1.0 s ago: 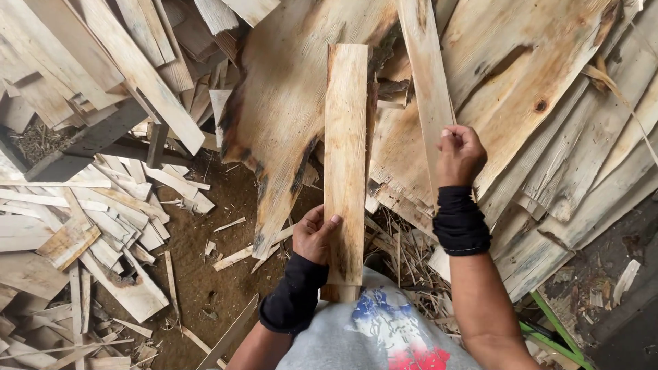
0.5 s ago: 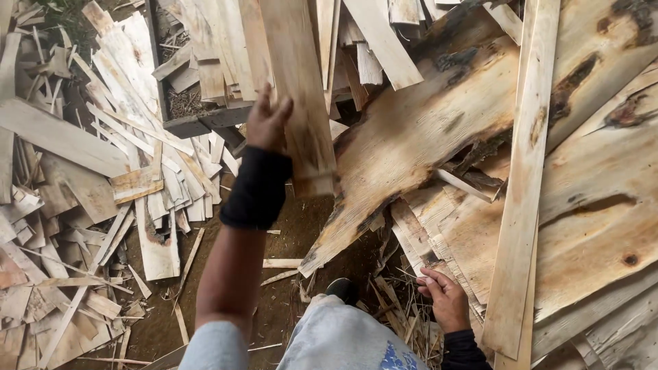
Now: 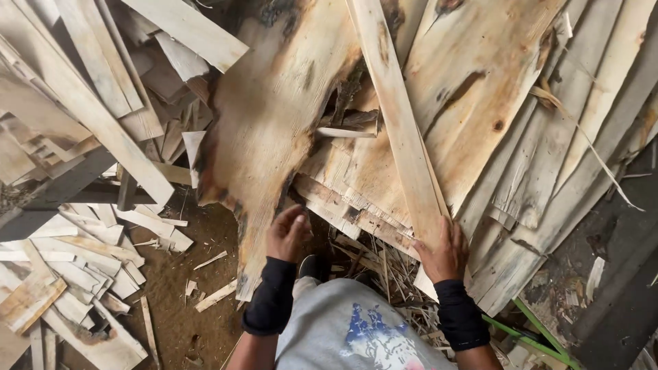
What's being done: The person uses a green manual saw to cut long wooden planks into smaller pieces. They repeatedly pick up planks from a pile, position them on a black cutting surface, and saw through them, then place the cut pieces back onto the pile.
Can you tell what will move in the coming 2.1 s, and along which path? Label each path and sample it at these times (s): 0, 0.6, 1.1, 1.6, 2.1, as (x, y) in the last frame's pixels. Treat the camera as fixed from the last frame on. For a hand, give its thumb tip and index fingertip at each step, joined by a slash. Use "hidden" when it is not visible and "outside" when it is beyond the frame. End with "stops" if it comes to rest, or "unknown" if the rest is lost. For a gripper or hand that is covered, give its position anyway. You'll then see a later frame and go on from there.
long wooden veneer planks: (396, 111) (413, 152) (398, 155) (350, 129) outside
left hand: (300, 219)/(297, 208) (404, 200)/(397, 191) (389, 185)/(388, 174) (363, 191)/(354, 168) (138, 229)/(123, 214)
right hand: (412, 241)/(448, 215) (436, 276)/(410, 260) (399, 287)/(415, 261) (394, 277)/(401, 248) (177, 190)/(182, 135)

